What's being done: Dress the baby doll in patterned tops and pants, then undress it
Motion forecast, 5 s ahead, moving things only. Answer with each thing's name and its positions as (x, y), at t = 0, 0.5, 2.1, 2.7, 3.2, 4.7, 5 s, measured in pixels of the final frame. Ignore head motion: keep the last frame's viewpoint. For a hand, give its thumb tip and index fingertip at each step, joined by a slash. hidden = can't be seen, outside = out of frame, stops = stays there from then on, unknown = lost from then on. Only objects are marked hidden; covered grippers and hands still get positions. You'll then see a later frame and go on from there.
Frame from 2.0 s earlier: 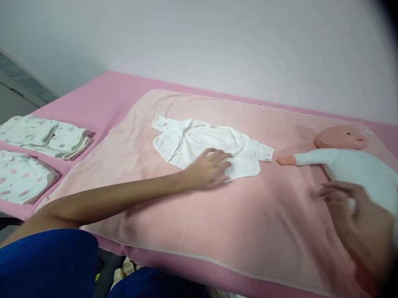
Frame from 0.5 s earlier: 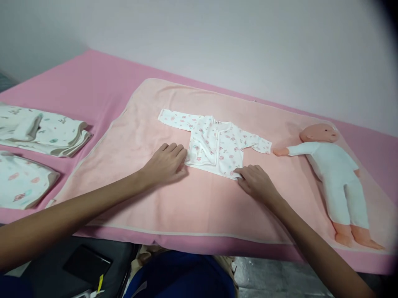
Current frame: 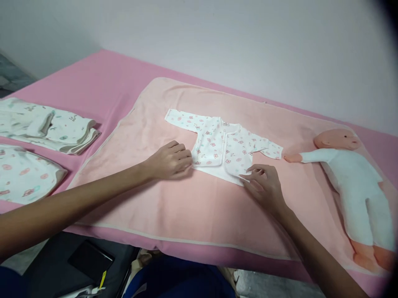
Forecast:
white baby top with pink print: (223, 149) (222, 147) (222, 149) (230, 137) (247, 128) (259, 193) (261, 210)
left hand: (191, 166)/(188, 167) (218, 167)/(222, 150) (196, 106)/(184, 112) (224, 94)/(211, 95) (255, 38)/(228, 58) unknown
right hand: (245, 180)/(244, 180) (226, 163)/(226, 145) (260, 139)/(267, 138) (262, 113)/(272, 116) (301, 90)/(329, 108) unknown

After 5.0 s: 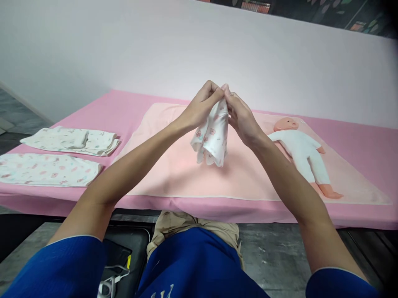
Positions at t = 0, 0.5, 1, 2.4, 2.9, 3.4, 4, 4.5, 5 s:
white baby top with pink print: (213, 134) (210, 133) (211, 124) (46, 172) (53, 173) (65, 170) stops
white baby top with green print: (99, 141) (99, 141) (99, 141) (99, 141) (99, 141) (76, 129) (214, 138) (227, 148) (211, 155)
left hand: (228, 87)/(224, 98) (231, 105)/(221, 104) (235, 95)/(221, 97) unknown
right hand: (224, 90)/(219, 105) (210, 132)/(218, 107) (216, 134)/(227, 101) (62, 169)/(73, 157) (68, 191)/(60, 177) (140, 142)/(138, 141) (209, 114)/(214, 108) (253, 119)/(247, 124) (235, 137)/(237, 137)

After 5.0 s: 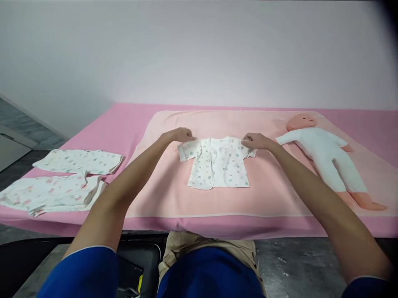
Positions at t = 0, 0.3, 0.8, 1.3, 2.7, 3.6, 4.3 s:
white baby top with green print: (218, 162) (218, 163) (214, 151) stops
left hand: (197, 141)/(189, 141) (184, 147)/(178, 148) (183, 133)/(179, 131) (206, 142)/(213, 140) (210, 132)/(212, 131) (221, 141)/(218, 139) (218, 138)/(218, 135)
right hand: (243, 141)/(246, 141) (250, 145)/(257, 148) (243, 138)/(248, 133) (204, 164)/(210, 164) (216, 164)/(228, 161) (221, 169)/(227, 169) (222, 168)/(226, 169)

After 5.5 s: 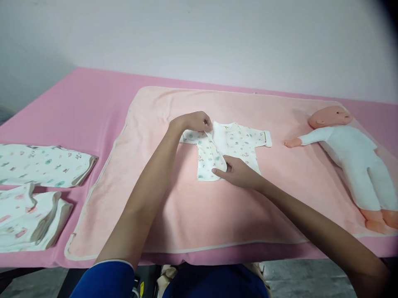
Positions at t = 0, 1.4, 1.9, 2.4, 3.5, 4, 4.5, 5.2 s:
white baby top with green print: (226, 151) (220, 149) (214, 148) (213, 148) (211, 149) (209, 153) stops
baby doll with white body: (349, 153) (349, 153) (349, 153) (349, 153) (349, 153) (349, 150) (297, 140) (236, 149)
left hand: (211, 134)/(211, 132) (216, 140)/(218, 130) (230, 138)/(224, 136) (232, 132)/(226, 134) (269, 140)/(271, 130) (314, 141)/(304, 137) (260, 126)/(249, 122) (201, 137)/(198, 132)
right hand: (214, 169)/(228, 170) (217, 181)/(206, 173) (230, 169)/(235, 170) (247, 167)/(251, 172) unknown

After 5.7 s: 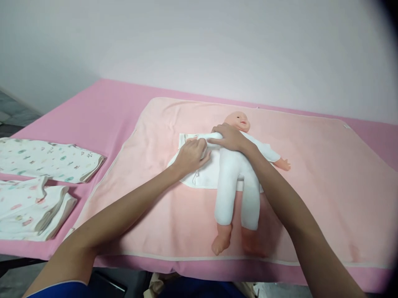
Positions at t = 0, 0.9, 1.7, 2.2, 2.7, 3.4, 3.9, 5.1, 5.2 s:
white baby top with green print: (206, 167) (201, 161) (200, 156) (210, 148) (203, 150) (201, 150) (220, 154) (223, 150) (221, 148)
baby doll with white body: (238, 161) (233, 159) (224, 155) (226, 160) (222, 157) (223, 158) (226, 164) stops
left hand: (209, 151)/(205, 152) (206, 132)/(201, 136) (208, 127)/(204, 131) (254, 139)/(251, 135) (259, 144)/(247, 145) (252, 128)/(260, 130) (190, 159)/(182, 155) (215, 180)/(215, 176) (209, 180)/(206, 173)
right hand: (210, 140)/(213, 140) (205, 142)/(206, 139) (246, 141)/(242, 131) (240, 162)/(244, 168) (245, 151)/(248, 153) (252, 143)/(254, 147) (266, 174)/(275, 175) (252, 195)/(256, 192) (247, 195)/(252, 189)

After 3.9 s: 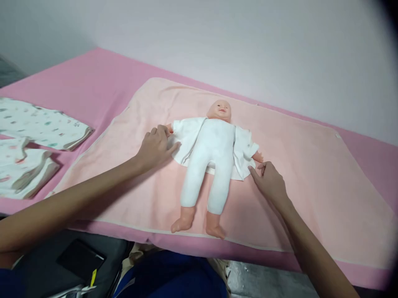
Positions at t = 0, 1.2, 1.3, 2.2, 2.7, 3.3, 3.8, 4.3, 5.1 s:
left hand: (179, 144)/(171, 139) (199, 165)/(200, 161) (193, 165)/(191, 157) (220, 121)/(223, 120) (176, 126)/(181, 125) (198, 115)/(200, 119) (213, 126)/(209, 117) (189, 164)/(188, 160) (195, 147)/(197, 143)
right hand: (251, 169)/(259, 171) (232, 184)/(237, 181) (228, 183)/(233, 178) (229, 116)/(227, 119) (254, 150)/(246, 146) (250, 145)/(235, 135) (233, 130)/(231, 123) (232, 176)/(234, 172) (217, 163)/(220, 159)

